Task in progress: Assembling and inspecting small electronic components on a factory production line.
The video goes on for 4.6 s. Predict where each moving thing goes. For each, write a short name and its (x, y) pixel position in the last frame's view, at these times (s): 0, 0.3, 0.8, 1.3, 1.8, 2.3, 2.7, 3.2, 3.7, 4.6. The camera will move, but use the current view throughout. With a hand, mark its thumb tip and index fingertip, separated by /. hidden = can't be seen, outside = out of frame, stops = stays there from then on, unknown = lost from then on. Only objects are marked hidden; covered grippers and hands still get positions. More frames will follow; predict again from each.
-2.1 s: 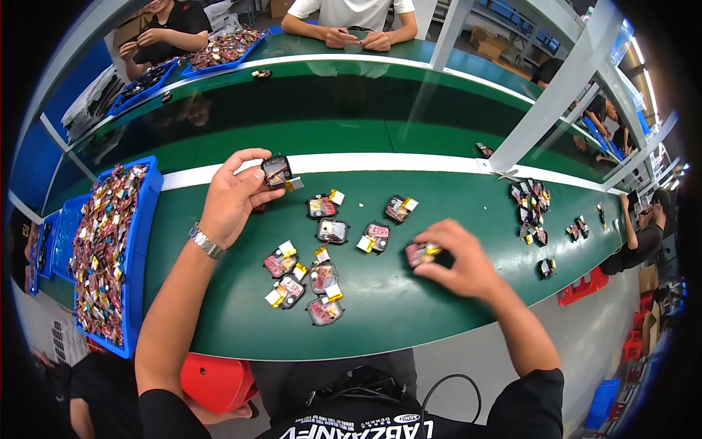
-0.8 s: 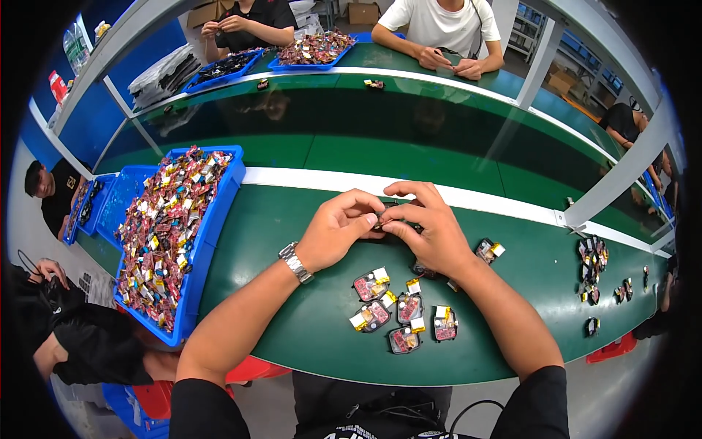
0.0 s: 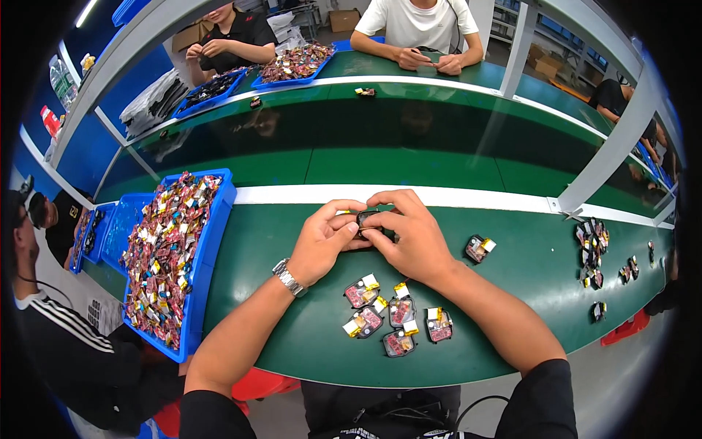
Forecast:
black module with red circuit board and battery: (371, 223) (368, 224) (368, 222) (373, 224) (347, 216) (362, 225) (367, 223) (393, 216) (388, 210) (365, 221)
left hand: (355, 224)/(363, 206) (355, 222)/(361, 208) (355, 223)/(359, 209) (352, 228)/(357, 213) (329, 218)/(333, 198) (349, 225)/(354, 210) (352, 224)/(362, 208) (381, 219)/(392, 204) (379, 214)/(389, 200) (359, 221)/(366, 209)
right hand: (371, 232)/(370, 224) (369, 233)/(369, 225) (368, 233)/(364, 225) (374, 237)/(370, 228) (355, 239)/(349, 234) (366, 242)/(361, 227) (369, 236)/(364, 223) (396, 219)/(397, 215) (393, 221)/(388, 208) (376, 228)/(376, 219)

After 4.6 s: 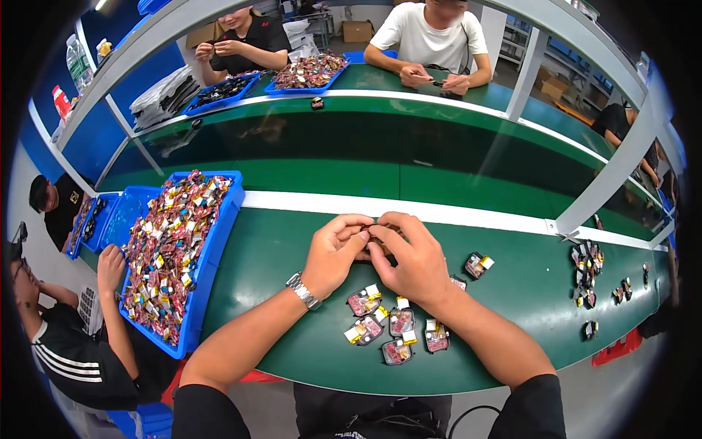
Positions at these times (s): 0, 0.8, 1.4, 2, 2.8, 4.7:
black module with red circuit board and battery: (370, 233) (395, 236) (396, 238) (389, 241) (382, 241) (392, 246)
right hand: (381, 241)/(381, 232) (383, 237)/(382, 224) (380, 240)/(379, 227) (370, 251)/(369, 236) (371, 249)/(370, 233) (379, 247)/(378, 235)

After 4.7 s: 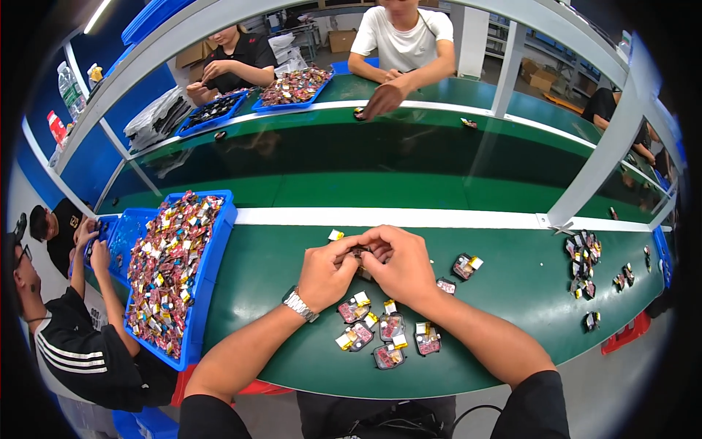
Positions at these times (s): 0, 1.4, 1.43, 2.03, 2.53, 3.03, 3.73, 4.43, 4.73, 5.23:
black module with red circuit board and battery: (361, 252) (446, 182) stops
black module with red circuit board and battery: (465, 267) (457, 247) (448, 243) (369, 252) (374, 261) (376, 259) (377, 260) (376, 258) stops
left hand: (351, 254)/(364, 239) (365, 262)/(375, 245) (368, 263)/(377, 242) (364, 251)/(373, 235) (369, 257)/(376, 245) (369, 264)/(377, 242) (362, 261)/(372, 246) (361, 261)/(366, 246) (360, 260)/(367, 247) (362, 255)/(368, 240)
right hand: (367, 254)/(366, 242) (457, 245)/(461, 237) (447, 246)/(452, 236) (382, 261)/(376, 249) (384, 268)/(380, 260) (381, 263)/(381, 259) (378, 269)/(376, 262) (379, 268)/(376, 261) (379, 268)/(372, 261) (382, 262)/(376, 254)

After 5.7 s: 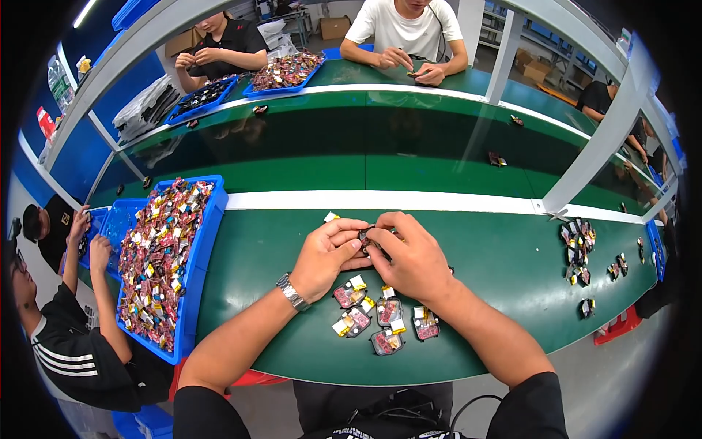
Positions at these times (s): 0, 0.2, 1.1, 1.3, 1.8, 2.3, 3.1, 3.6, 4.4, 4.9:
black module with red circuit board and battery: (367, 240) (368, 242) (371, 239) (372, 239) (376, 243) (416, 158) (483, 167) stops
black module with red circuit board and battery: (450, 271) (450, 271) (450, 271) (450, 271) (450, 271) (450, 271) (442, 270) (392, 255) (382, 244) (383, 242)
right hand: (377, 245)/(374, 237) (375, 246)/(376, 238) (375, 242)/(375, 232) (376, 240)/(377, 231) (375, 245)/(373, 237) (421, 150)/(425, 146) (429, 270)/(425, 249) (396, 253)/(395, 227) (389, 248)/(390, 237) (394, 244)/(384, 228)

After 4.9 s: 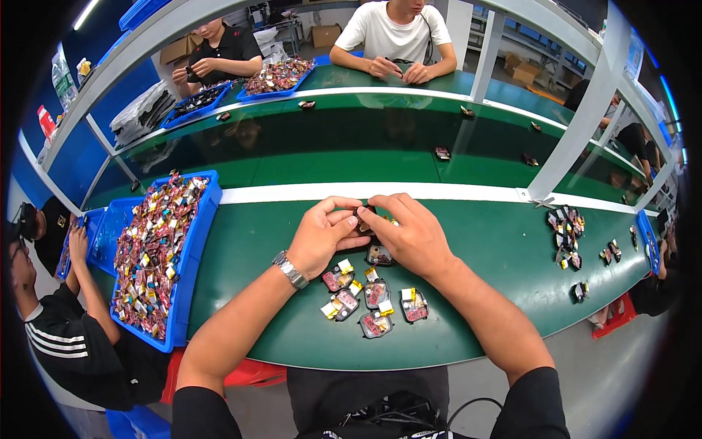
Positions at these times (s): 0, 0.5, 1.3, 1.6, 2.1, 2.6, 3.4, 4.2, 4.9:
black module with red circuit board and battery: (365, 218) (368, 225) (377, 223) (379, 220) (375, 218) (373, 219) (358, 211) (354, 219) (378, 212)
left hand: (356, 217)/(360, 206) (360, 227)/(368, 214) (359, 233)/(367, 215) (358, 229)/(366, 213) (358, 225)/(366, 214) (359, 224)/(367, 211) (353, 216)/(359, 203) stops
right hand: (380, 229)/(369, 214) (380, 234)/(378, 225) (373, 238)/(374, 234) (373, 235)/(373, 229) (372, 235)/(365, 224) (374, 233)/(368, 224) (373, 229)/(368, 215) (375, 225)/(374, 221) (370, 221)/(371, 211)

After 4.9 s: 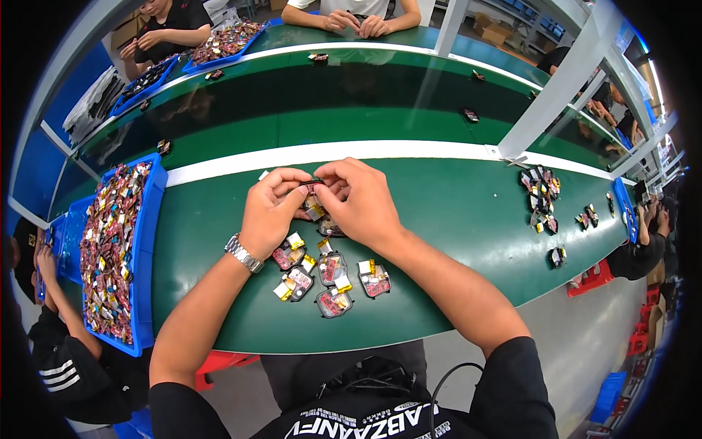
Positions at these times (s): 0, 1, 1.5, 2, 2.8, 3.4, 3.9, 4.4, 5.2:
black module with red circuit board and battery: (314, 184) (381, 108) (415, 99) stops
black module with red circuit board and battery: (315, 207) (315, 207) (314, 195) (299, 191) (306, 194) (314, 196) (311, 193) (304, 188) (310, 183)
left hand: (305, 186)/(309, 179) (278, 172)/(282, 157) (307, 191)/(312, 176) (308, 198)/(320, 171) (314, 202)/(322, 172) (312, 201)/(324, 179) (313, 196)/(325, 178) (309, 191)/(320, 174) (305, 189)/(313, 173)
right hand: (321, 187)/(322, 176) (381, 104)/(388, 105) (338, 200)/(332, 175) (329, 193)/(327, 183) (329, 196)/(328, 191) (328, 206)/(325, 198) (326, 205)/(322, 196) (322, 205)/(315, 195) (319, 203)/(310, 192)

